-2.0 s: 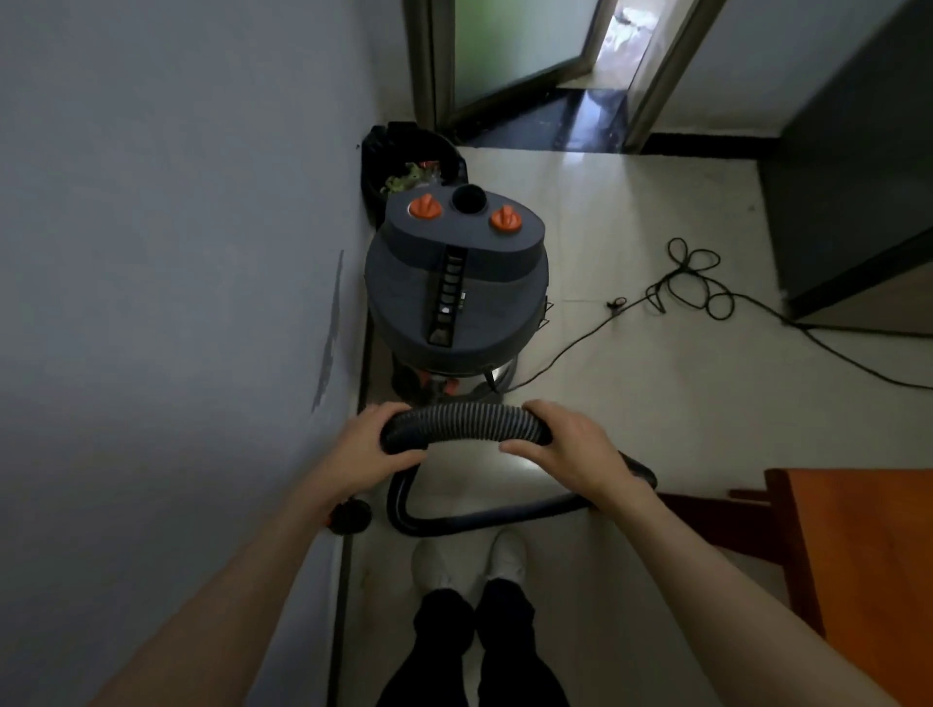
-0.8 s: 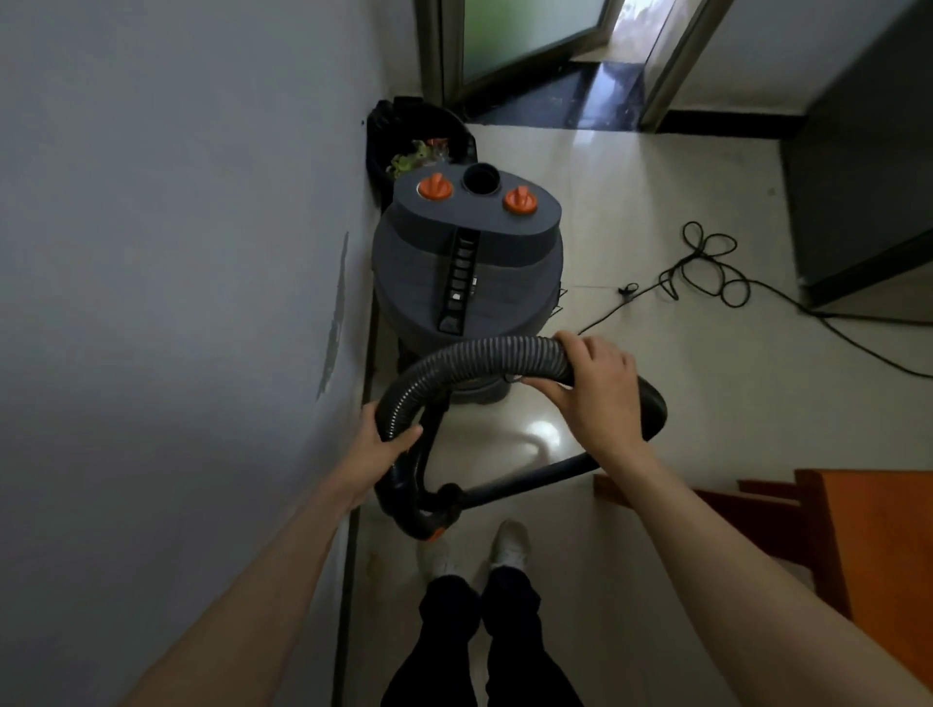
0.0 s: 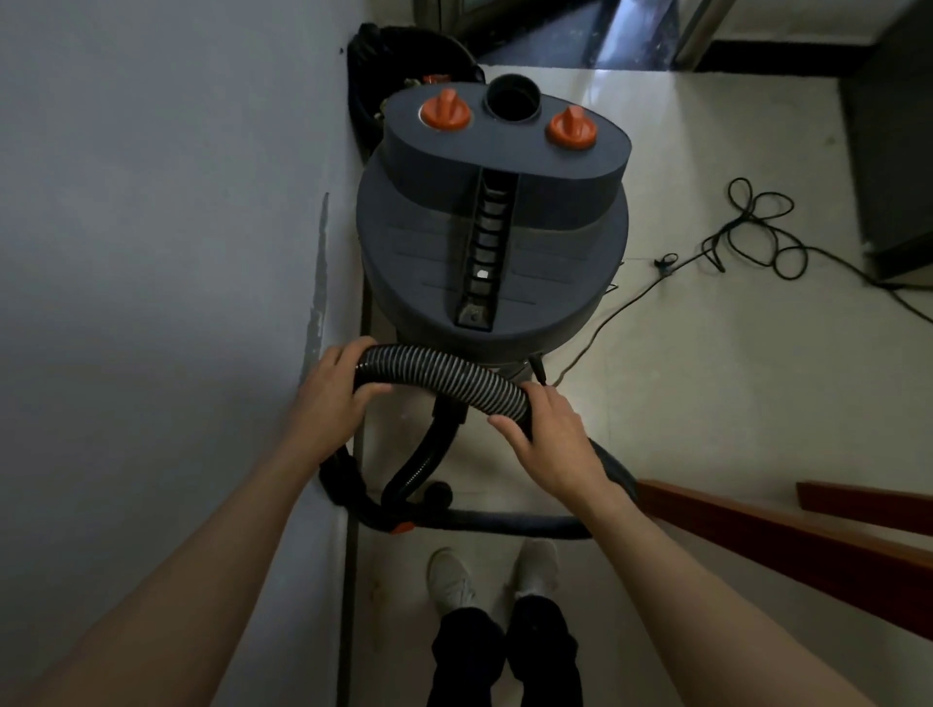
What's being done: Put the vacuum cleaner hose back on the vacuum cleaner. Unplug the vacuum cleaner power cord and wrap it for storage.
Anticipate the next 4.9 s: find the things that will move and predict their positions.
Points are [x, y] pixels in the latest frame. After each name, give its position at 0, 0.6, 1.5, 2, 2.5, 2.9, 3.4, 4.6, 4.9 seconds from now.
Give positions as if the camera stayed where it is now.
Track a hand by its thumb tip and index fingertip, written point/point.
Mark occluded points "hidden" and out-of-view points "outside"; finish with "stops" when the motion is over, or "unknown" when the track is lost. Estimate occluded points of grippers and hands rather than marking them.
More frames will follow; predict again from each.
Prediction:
black ribbed vacuum hose: [445, 375] [471, 369] [468, 377] [757, 495] stops
left hand: [385, 380]/[374, 341] [443, 372]/[435, 354] [442, 400]/[431, 356] [769, 455]/[742, 356] unknown
right hand: [488, 412]/[509, 381] [481, 389]/[502, 364] [493, 397]/[508, 363] outside unknown

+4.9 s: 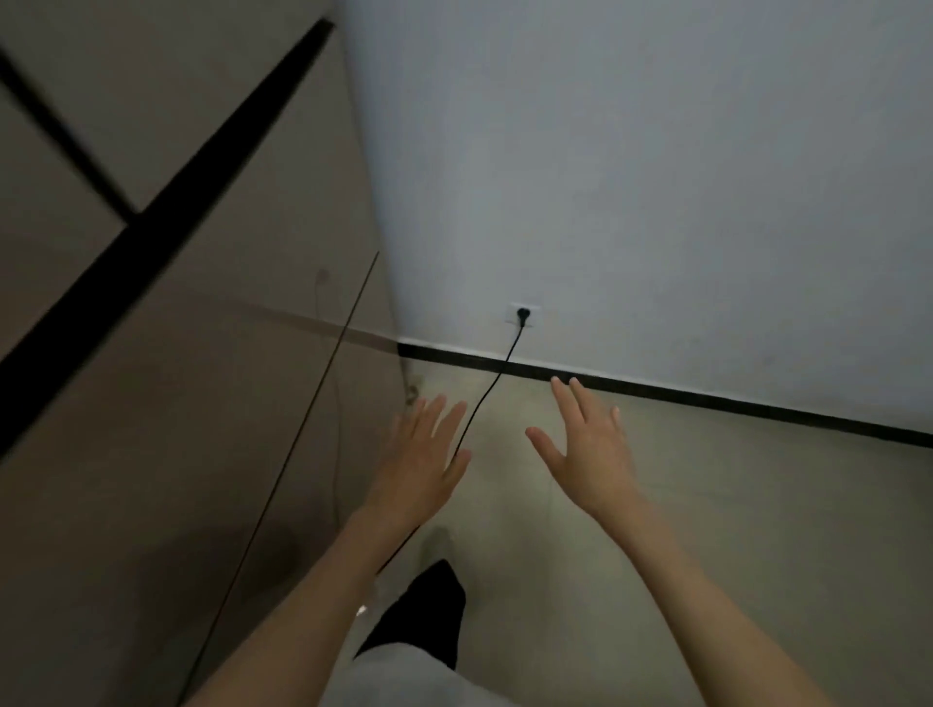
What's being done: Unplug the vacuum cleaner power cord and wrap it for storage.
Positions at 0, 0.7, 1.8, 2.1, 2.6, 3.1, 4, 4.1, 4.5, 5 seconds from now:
black power cord with plug: [488, 391] [488, 391] [521, 465] [503, 449] [471, 473] [350, 580] outside outside outside outside
left hand: [472, 445]/[462, 394] [505, 331]/[492, 328] [476, 378]/[484, 345] [480, 377]/[480, 361] [449, 398]/[438, 398] [356, 625]/[384, 606] outside outside unknown
right hand: [530, 421]/[558, 368] [539, 323]/[544, 307] [495, 369]/[489, 376] [495, 363]/[499, 361] [484, 352]/[492, 358] [434, 488]/[447, 487] outside unknown

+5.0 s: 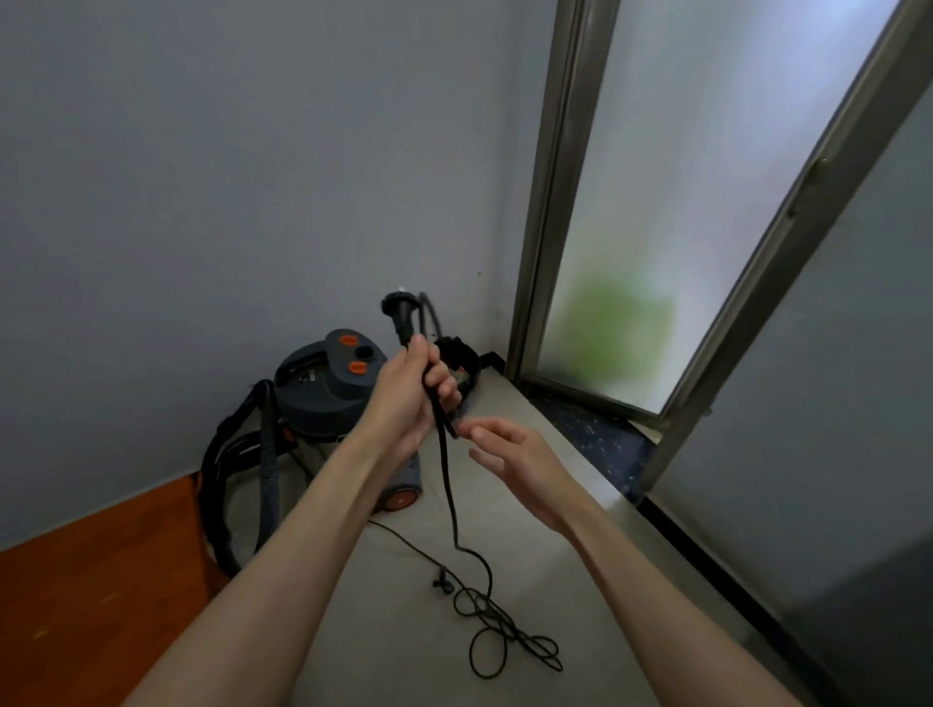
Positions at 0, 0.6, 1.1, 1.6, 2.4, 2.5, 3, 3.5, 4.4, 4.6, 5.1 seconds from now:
black power cord with plug: [455, 525] [466, 512] [453, 433] [451, 476] [402, 417] [396, 409] [409, 421] [430, 448] [397, 505] [408, 484] [406, 388]
left hand: [420, 332]/[438, 358] [380, 321]/[400, 345] [322, 210]/[329, 231] [422, 395]/[443, 415] [370, 272]/[391, 288] [351, 266]/[381, 277] [345, 270]/[359, 284] [326, 332]/[336, 350] [387, 410]/[406, 420] [382, 373]/[401, 382] [332, 267]/[353, 276]
right hand: [470, 433]/[454, 427] [423, 419]/[418, 438] [524, 483]/[524, 505] [487, 345]/[489, 333] [398, 451]/[382, 468] [406, 441]/[392, 469] [419, 489]/[431, 519] [492, 457]/[498, 464] [450, 376]/[435, 385] [441, 456]/[431, 459] [418, 479]/[412, 484]

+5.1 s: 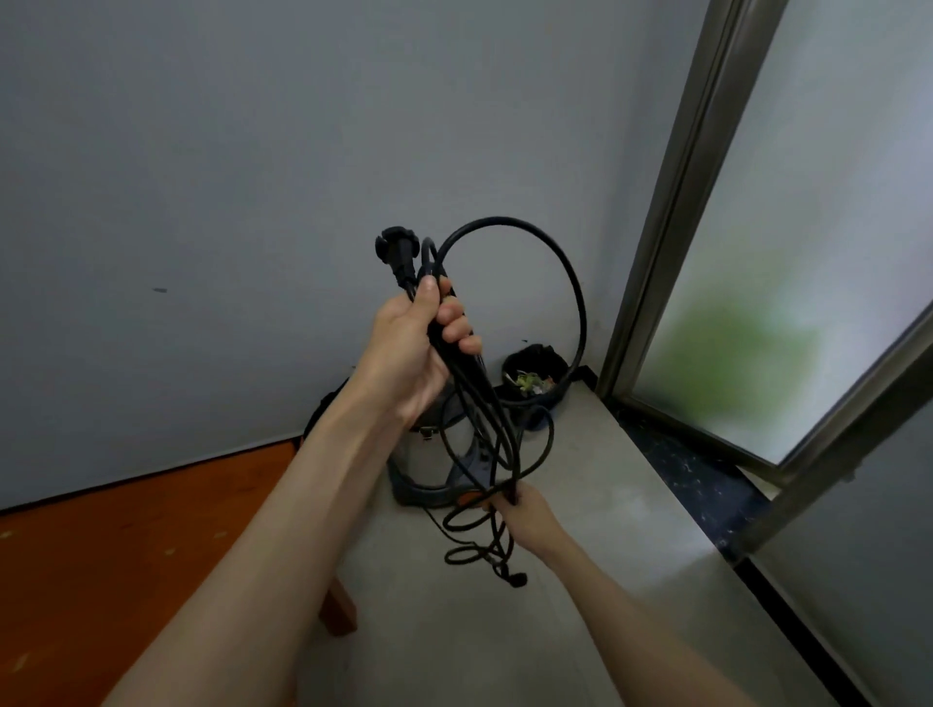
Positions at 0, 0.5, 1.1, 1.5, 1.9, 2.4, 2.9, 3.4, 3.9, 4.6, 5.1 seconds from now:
black power cord with plug: [488, 401] [460, 413] [486, 425] [482, 455] [472, 487] [477, 502] [462, 502] [418, 436] [433, 456] [400, 450] [408, 433]
left hand: [432, 276]/[450, 287] [349, 298]/[368, 302] [371, 320]/[388, 327] [409, 360]/[425, 369] [394, 367]/[409, 377] [445, 370]/[455, 386] [451, 360]/[462, 379] [399, 290]/[414, 308] [393, 360]/[406, 379] [317, 350]/[334, 359] [340, 331]/[362, 339]
right hand: [488, 492]/[481, 496] [538, 482]/[532, 488] [623, 483]/[612, 483] [575, 411]/[558, 430] [589, 424]/[589, 426] [595, 435]/[577, 459] [585, 516]/[611, 475] [424, 520]/[417, 498] [439, 476]/[450, 507] [659, 498]/[659, 508] [560, 504]/[559, 512]

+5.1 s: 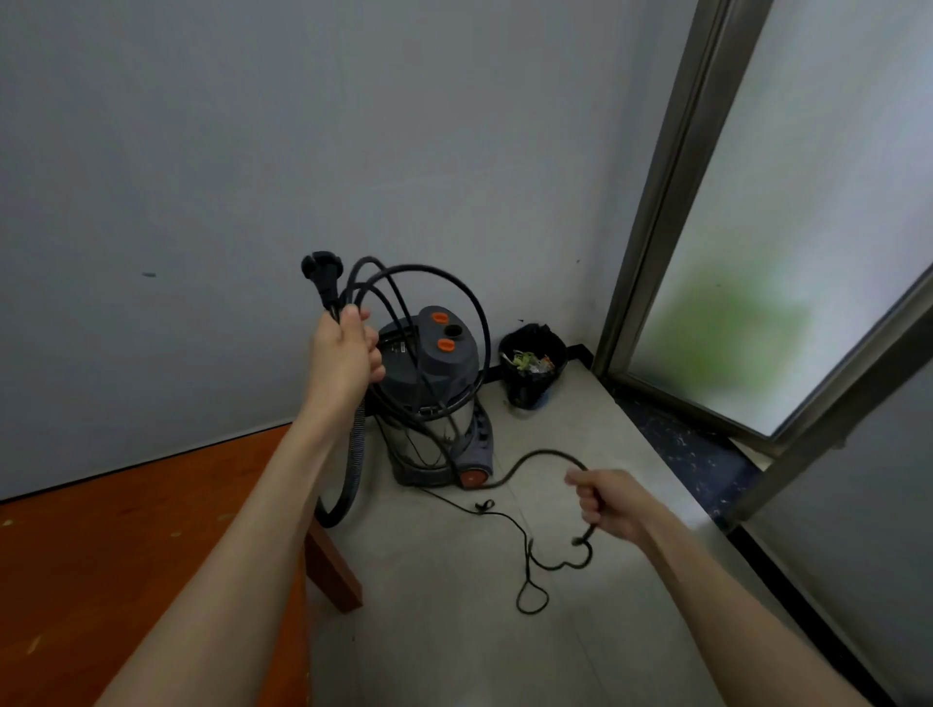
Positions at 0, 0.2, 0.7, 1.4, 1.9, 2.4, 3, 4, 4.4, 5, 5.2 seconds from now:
black power cord with plug: [415, 408] [446, 465] [483, 493] [488, 410] [416, 392] [495, 421] [445, 321] [411, 306] [416, 269] [393, 257] [395, 266]
left hand: [345, 305]/[368, 313] [395, 356]/[392, 373] [450, 409]/[479, 426] [474, 281]/[473, 305] [407, 278]/[411, 305] [482, 379]/[495, 388] [427, 239]/[427, 247] [373, 219]/[382, 224] [369, 186]/[381, 193] [332, 204]/[340, 209] [336, 223]/[343, 227]
right hand: [566, 476]/[566, 483] [560, 418]/[552, 419] [482, 412]/[479, 426] [470, 521]/[462, 504] [578, 497]/[588, 510] [501, 328]/[493, 318] [448, 354]/[432, 359] [575, 358]/[584, 369] [490, 362]/[473, 352] [483, 303]/[483, 338] [530, 278]/[501, 320]

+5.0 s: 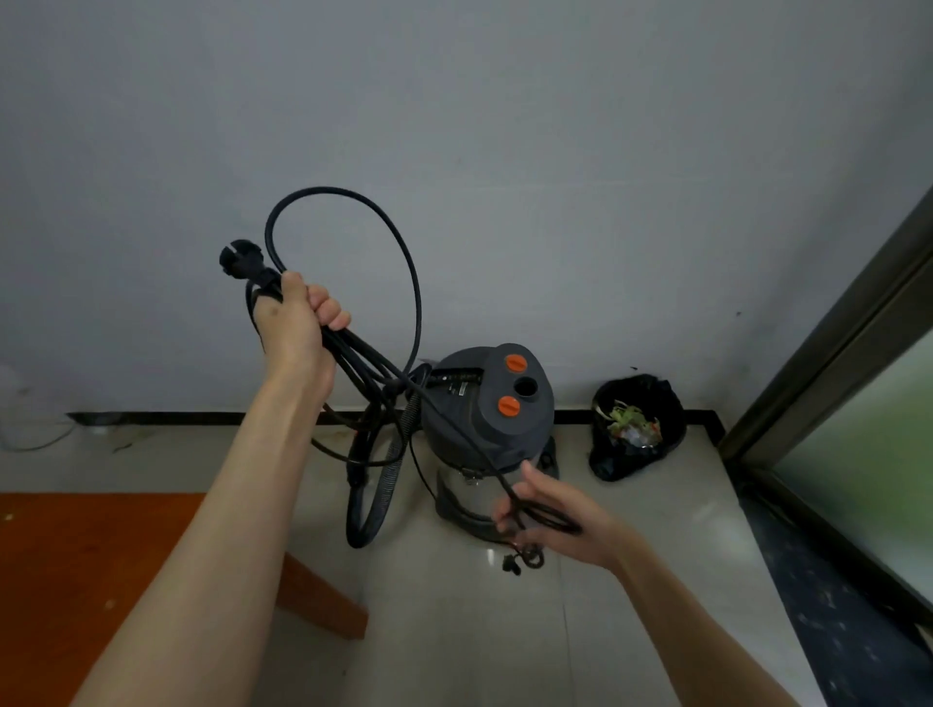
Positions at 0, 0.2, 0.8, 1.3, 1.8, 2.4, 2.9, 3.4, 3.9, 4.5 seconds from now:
black power cord with plug: [376, 372] [378, 384] [394, 438] [469, 508] [442, 483] [435, 362] [323, 370] [283, 421] [354, 376] [353, 338]
left hand: [301, 277]/[297, 296] [311, 301]/[305, 319] [372, 337]/[368, 363] [465, 431]/[486, 427] [446, 394]/[453, 412] [397, 259]/[402, 278] [250, 253]/[258, 272] [283, 372]/[291, 386] [364, 355]/[369, 367] [350, 317]/[349, 319]
right hand: [513, 461]/[497, 515] [610, 428]/[535, 496] [609, 453]/[604, 456] [527, 379]/[558, 379] [524, 413]/[503, 434] [437, 473]/[437, 460] [504, 522]/[517, 540] [425, 421]/[417, 434] [401, 326]/[375, 332] [362, 349]/[361, 365]

